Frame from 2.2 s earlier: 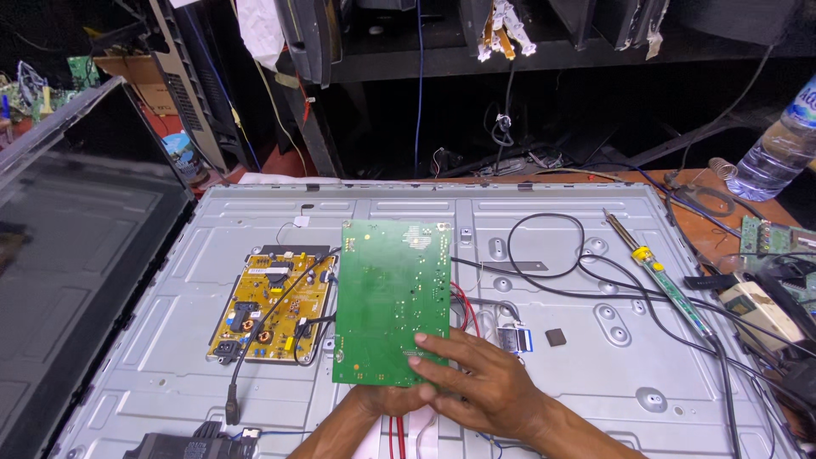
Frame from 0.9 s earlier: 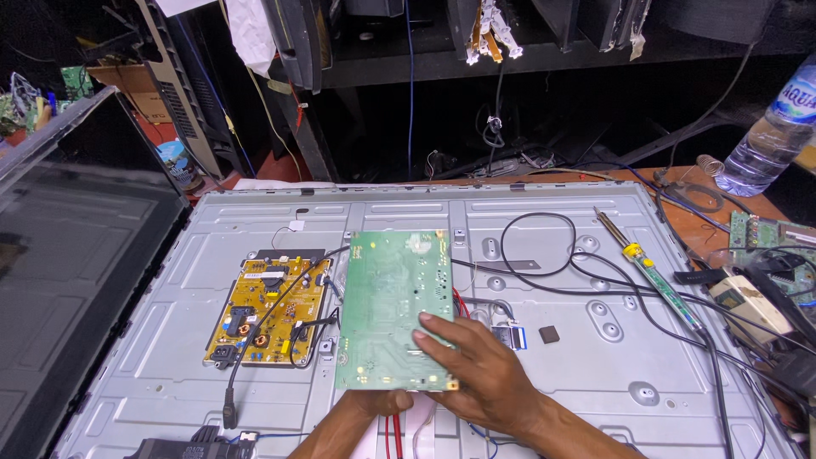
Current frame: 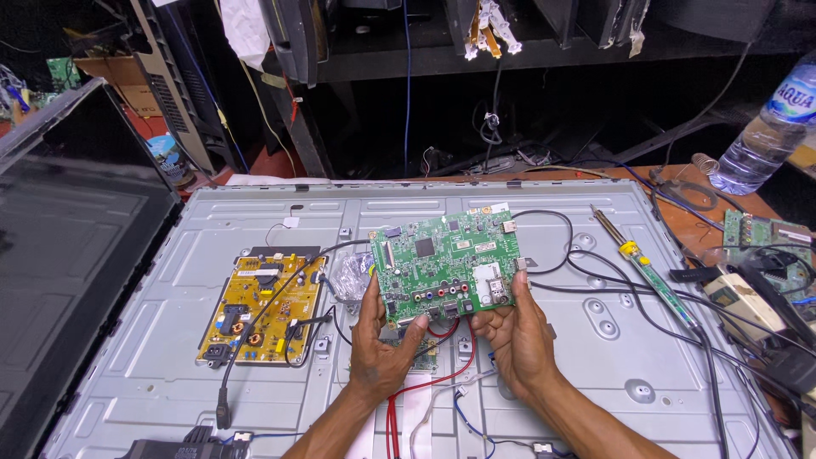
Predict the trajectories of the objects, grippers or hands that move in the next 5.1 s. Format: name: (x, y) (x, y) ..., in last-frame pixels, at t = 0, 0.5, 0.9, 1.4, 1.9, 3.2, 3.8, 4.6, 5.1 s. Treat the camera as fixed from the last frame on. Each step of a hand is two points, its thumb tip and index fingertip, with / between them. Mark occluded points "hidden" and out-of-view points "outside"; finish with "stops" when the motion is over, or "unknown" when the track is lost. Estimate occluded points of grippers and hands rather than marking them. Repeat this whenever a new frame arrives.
green TV main circuit board: (446, 265) (444, 263) (444, 264) (443, 263) (443, 262) (410, 275) (398, 269) (401, 270) (403, 274)
left hand: (422, 322)/(372, 275) (420, 323)/(370, 278) (420, 322)/(368, 277) (419, 321)/(367, 277) (419, 320)/(368, 275) (413, 344)/(425, 309) (359, 318)/(365, 287) stops
right hand: (520, 275)/(489, 275) (519, 275)/(490, 273) (502, 289)/(490, 296) (501, 291)/(485, 295) (502, 291)/(484, 292) (420, 376)/(409, 333) (427, 366)/(414, 343) (427, 360)/(417, 340) (426, 359)/(417, 338)

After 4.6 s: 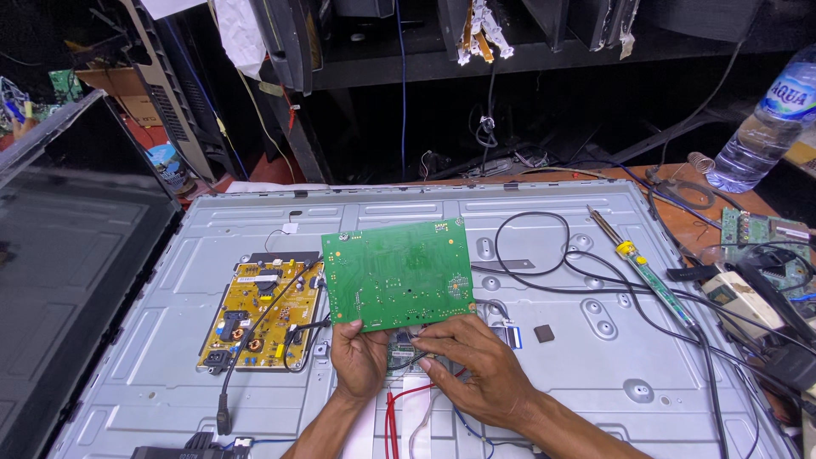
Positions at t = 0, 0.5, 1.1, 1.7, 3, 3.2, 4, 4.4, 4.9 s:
green TV main circuit board: (398, 274) (400, 278) (401, 278) (401, 277) (493, 333) (494, 353) (478, 368) (484, 369) (479, 358)
left hand: (357, 319)/(369, 290) (361, 323)/(367, 296) (359, 321)/(371, 294) (360, 320)/(374, 295) (457, 384)/(469, 380) (450, 400)/(444, 355) (451, 424)/(412, 360) (452, 421)/(423, 395) (449, 422)/(416, 456)
right hand: (423, 362)/(414, 343) (422, 361)/(413, 341) (423, 362)/(412, 341) (422, 363)/(413, 342) (541, 334)/(562, 284) (545, 355)/(555, 303) (507, 392)/(515, 322) (495, 424)/(500, 351) (515, 406)/(514, 348)

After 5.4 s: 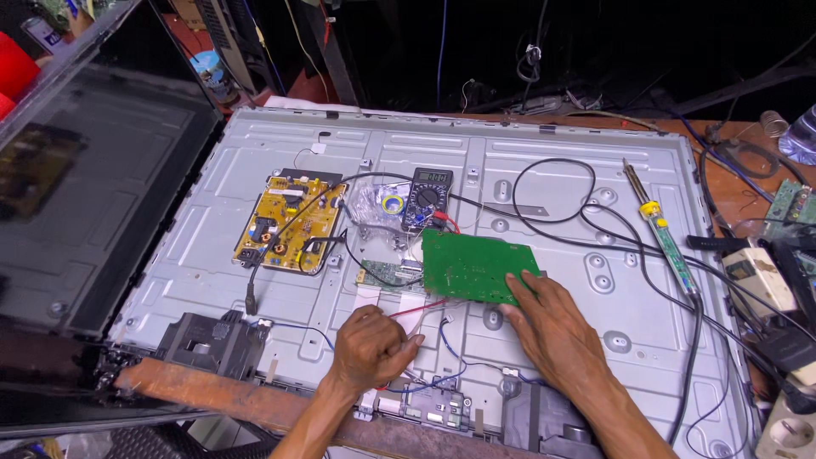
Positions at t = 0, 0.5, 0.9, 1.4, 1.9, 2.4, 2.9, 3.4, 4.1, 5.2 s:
green TV main circuit board: (479, 268) (486, 265) (478, 273) (487, 269) (487, 280) (485, 291) (484, 287) (477, 289) (476, 289) (473, 280)
left hand: (419, 333)/(388, 358) (319, 316)/(351, 323) (346, 330)/(358, 314) (450, 355)/(454, 304) (437, 343)/(444, 299) (424, 348)/(424, 320) (427, 320)/(403, 316) (422, 260)/(406, 260) (402, 202)/(383, 194) (394, 220)/(388, 216)
right hand: (507, 314)/(510, 278) (515, 297)/(514, 269) (496, 305)/(493, 279) (509, 299)/(505, 271) (497, 323)/(497, 286) (494, 336)/(494, 299) (486, 335)/(484, 312) (488, 326)/(486, 309) (495, 325)/(493, 307) (411, 186)/(430, 197)

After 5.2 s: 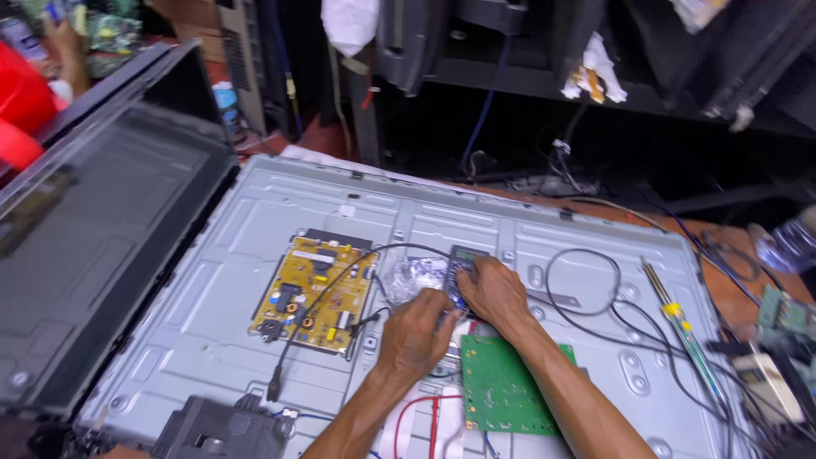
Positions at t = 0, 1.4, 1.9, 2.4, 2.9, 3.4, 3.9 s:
blue spool of solder wire: hidden (537, 403) (572, 426) (566, 456) (556, 421) (532, 400) (539, 388)
left hand: (455, 316)/(451, 311) (554, 418)/(563, 412) (623, 448)/(610, 414) outside/(599, 449) (573, 446)/(568, 378) (525, 432)/(523, 352) (497, 402)/(515, 389)
right hand: (460, 273)/(475, 284) (584, 417)/(568, 399) (649, 441)/(633, 439) (618, 456)/(602, 449) outside/(572, 429) (542, 423)/(534, 376) (556, 398)/(551, 367)

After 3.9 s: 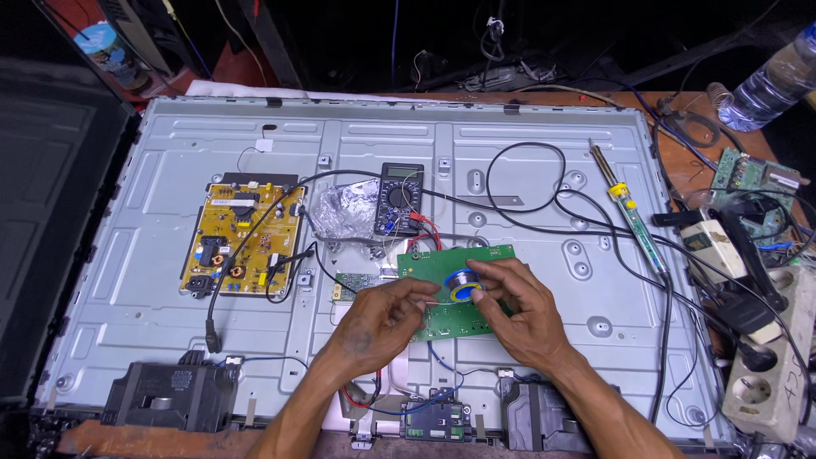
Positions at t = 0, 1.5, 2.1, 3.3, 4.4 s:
blue spool of solder wire: (462, 286) (504, 277) (467, 309) (414, 292) (398, 290)
green and yellow soldering iron: (625, 204) (625, 204) (625, 204) (623, 202) (544, 344)
left hand: (416, 308)/(437, 292) (469, 319)/(473, 293) (467, 298)/(475, 279) (442, 287)/(440, 291) (434, 329)/(417, 245)
right hand: (476, 293)/(469, 263) (507, 279)/(517, 266) (468, 312)/(470, 304) (626, 217)/(639, 203) (561, 390)/(553, 347)

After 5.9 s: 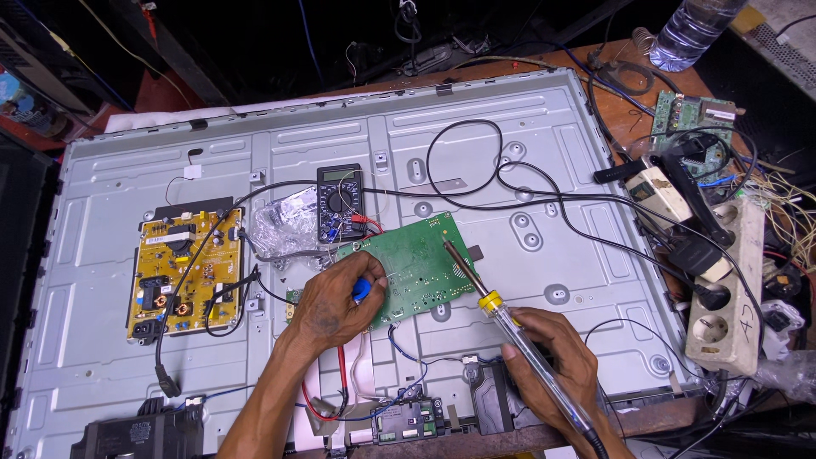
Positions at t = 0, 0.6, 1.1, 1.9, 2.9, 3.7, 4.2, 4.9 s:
blue spool of solder wire: (361, 289) (354, 293) (349, 293) (348, 298) (350, 300) (350, 301) (358, 298) (360, 302)
green and yellow soldering iron: (502, 317) (493, 315) (485, 316) (478, 335) (479, 270) (498, 291) (513, 283) (506, 294)
left hand: (378, 284)/(379, 285) (373, 283)/(372, 287) (369, 284)/(370, 289) (370, 285)/(369, 294) (371, 284)/(371, 288) (377, 298)/(362, 301) (380, 288)/(372, 296) (383, 296)/(371, 302)
right hand: (509, 348)/(516, 316) (500, 350)/(515, 316) (488, 351)/(494, 334) (481, 371)/(475, 362) (496, 295)/(498, 263) (514, 302)/(520, 287) (534, 289)/(527, 279) (525, 292)/(521, 290)

